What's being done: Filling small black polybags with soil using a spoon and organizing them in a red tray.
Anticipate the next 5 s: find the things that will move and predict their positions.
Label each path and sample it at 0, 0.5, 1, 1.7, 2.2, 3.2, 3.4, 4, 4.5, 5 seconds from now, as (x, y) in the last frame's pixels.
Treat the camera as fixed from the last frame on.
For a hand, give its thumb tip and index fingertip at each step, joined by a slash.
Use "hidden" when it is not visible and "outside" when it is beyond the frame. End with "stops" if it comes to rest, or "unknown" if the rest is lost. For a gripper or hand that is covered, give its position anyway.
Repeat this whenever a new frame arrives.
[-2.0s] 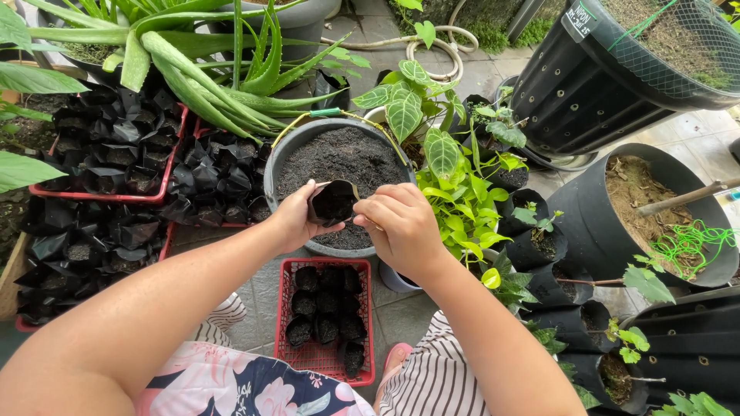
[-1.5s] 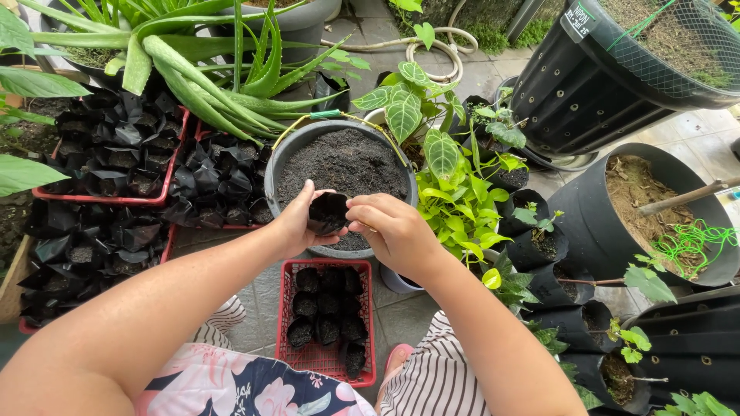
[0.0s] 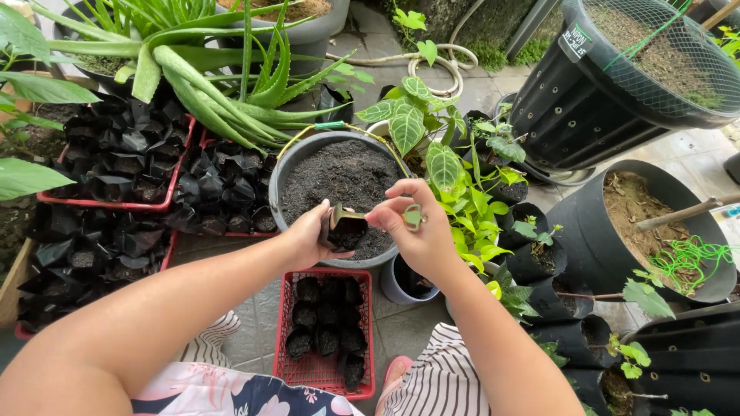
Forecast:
small black polybag: (341, 231) (343, 232) (341, 237) (350, 244) (333, 245) (329, 247) (327, 244) (331, 241) (336, 232) (333, 234)
metal spoon: (363, 215) (366, 215) (363, 216) (370, 229) (353, 231) (335, 239) (335, 242) (334, 240) (357, 223) (351, 223)
left hand: (325, 199)/(352, 209) (327, 200)/(353, 210) (329, 212)/(342, 223) (325, 219)/(352, 216) (315, 223)/(338, 223) (317, 224)/(333, 228) (313, 222)/(334, 224) (314, 223)/(334, 225) (318, 212)/(339, 202) (314, 214)/(339, 209)
right hand: (380, 210)/(390, 196) (395, 190)/(398, 185) (379, 213)/(395, 206) (381, 235)/(376, 215) (355, 229)/(363, 223) (336, 262)/(323, 259) (343, 275)/(328, 265) (337, 258)/(323, 256) (358, 228)/(360, 212) (350, 241)/(341, 235)

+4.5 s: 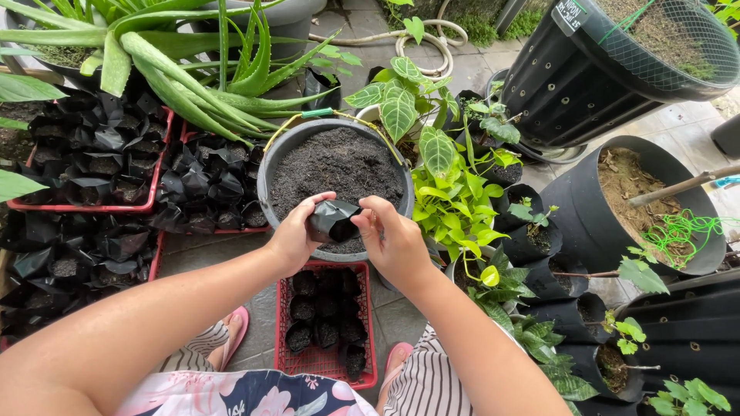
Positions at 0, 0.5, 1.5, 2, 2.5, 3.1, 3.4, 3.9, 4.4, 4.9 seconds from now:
small black polybag: (333, 222) (329, 224) (325, 230) (333, 226) (327, 228) (329, 241) (332, 241) (331, 241) (331, 238) (329, 231)
metal spoon: (356, 213) (352, 214) (344, 219) (354, 215) (354, 211) (359, 219) (356, 225) (357, 222) (364, 215) (384, 210)
left hand: (313, 202)/(334, 190) (309, 204)/(334, 198) (310, 210)/(322, 212) (312, 201)/(337, 197) (311, 200)/(337, 207) (315, 202)/(339, 217) (316, 201)/(343, 218) (319, 204)/(345, 221) (321, 212)/(340, 218) (309, 209)/(333, 204)
right hand: (358, 218)/(359, 202) (352, 233)/(341, 227) (352, 241)/(336, 234) (359, 220)/(355, 207) (371, 213)/(364, 200) (386, 195)/(390, 182) (378, 201)/(380, 188) (379, 197)/(380, 187) (389, 190)/(390, 181) (393, 201)/(406, 189)

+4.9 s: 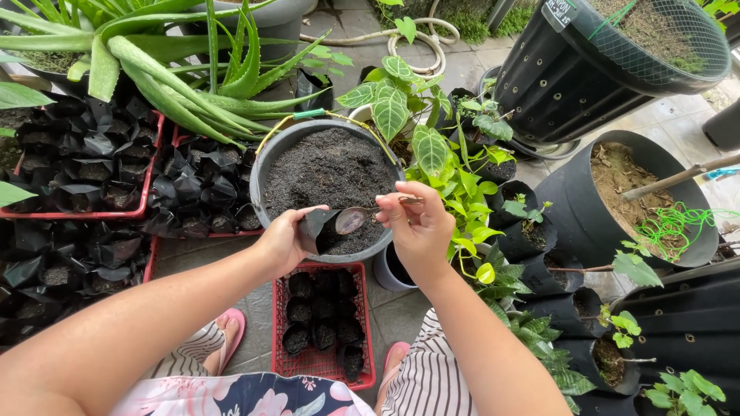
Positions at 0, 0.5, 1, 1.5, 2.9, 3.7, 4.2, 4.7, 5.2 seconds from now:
metal spoon: (375, 209) (344, 211) (343, 207) (333, 209) (353, 208) (359, 212) (356, 213) (364, 207) (333, 212)
left hand: (301, 210)/(325, 203) (302, 210)/(325, 197) (298, 208)/(319, 201) (298, 210)/(317, 204) (304, 212)/(321, 213) (302, 209)/(326, 209) (306, 212)/(326, 212) (301, 201)/(328, 210) (290, 191)/(327, 206)
right hand: (384, 200)/(397, 187) (346, 212)/(351, 200) (339, 226)/(324, 220) (337, 225)/(320, 223) (366, 216)/(355, 204) (368, 195)/(368, 191) (368, 192)/(364, 183) (383, 188)/(381, 177) (345, 225)/(332, 218)

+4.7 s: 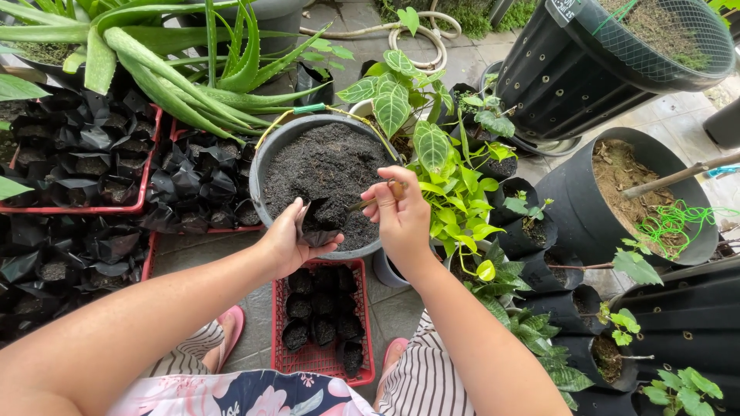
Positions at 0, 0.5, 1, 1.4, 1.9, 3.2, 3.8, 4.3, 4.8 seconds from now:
metal spoon: (363, 203) (332, 208) (336, 211) (340, 204) (328, 216) (332, 213) (326, 215) (349, 206) (347, 209)
left hand: (300, 197)/(326, 206) (289, 187)/(325, 202) (285, 184)/(329, 205) (290, 184)/(330, 206) (292, 188)/(328, 210) (295, 190)/(332, 213) (301, 202)/(317, 213) (303, 203)/(329, 215) (310, 209)/(326, 220)
right hand: (382, 184)/(381, 173) (344, 221)/(331, 214) (354, 220)/(341, 217) (354, 217)/(341, 212) (338, 232)/(324, 230) (347, 215)/(339, 211) (335, 230)/(320, 230) (380, 188)/(388, 167) (374, 184)/(376, 169)

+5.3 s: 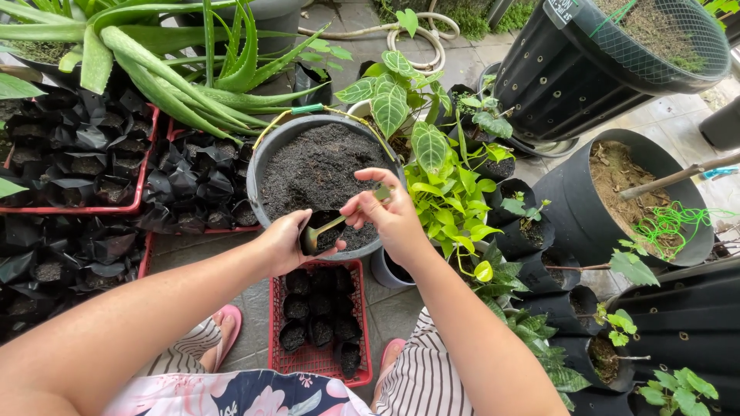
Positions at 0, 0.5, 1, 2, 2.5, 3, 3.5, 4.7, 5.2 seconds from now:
metal spoon: (342, 218) (340, 217) (351, 211) (356, 203) (358, 202) (328, 206) hidden (359, 215) (354, 209)
left hand: (310, 209)/(329, 221) (313, 211)/(328, 222) (315, 213)/(322, 224) (302, 202)/(315, 208) (303, 206)/(325, 203) (305, 208)/(323, 206) (303, 207)/(317, 208) (304, 199)/(328, 192) (311, 201)/(335, 189)
right hand: (363, 191)/(362, 174) (360, 188)/(356, 174) (372, 184)/(368, 170) (368, 204)/(366, 192) (373, 202)/(364, 184) (336, 211)/(324, 197) (338, 217)/(321, 205) (368, 204)/(370, 179) (351, 195)/(362, 191)

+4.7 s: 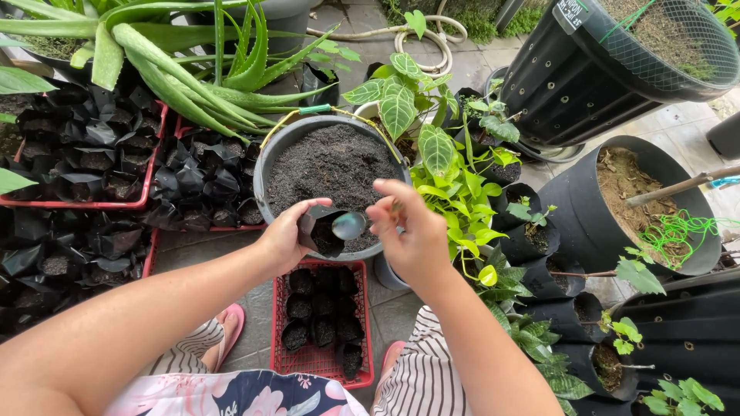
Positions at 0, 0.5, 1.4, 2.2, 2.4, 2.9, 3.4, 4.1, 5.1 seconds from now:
metal spoon: (365, 220) (360, 213) hidden hidden hidden hidden (337, 215) (334, 217) (354, 216)
left hand: (309, 202)/(333, 195) (316, 203)/(341, 192) (313, 206)/(334, 213) (307, 201)/(332, 214) (306, 202)/(329, 211) (309, 207)/(327, 218) (305, 198)/(331, 217) (306, 200)/(331, 214) (311, 216)/(326, 224)
right hand: (374, 208)/(377, 184) (357, 199)/(368, 195) (346, 228)/(329, 207) (346, 230)/(328, 218) (348, 237)/(330, 227) (340, 237)/(317, 227) (348, 232)/(323, 227) (349, 234)/(324, 236) (379, 182)/(372, 178)

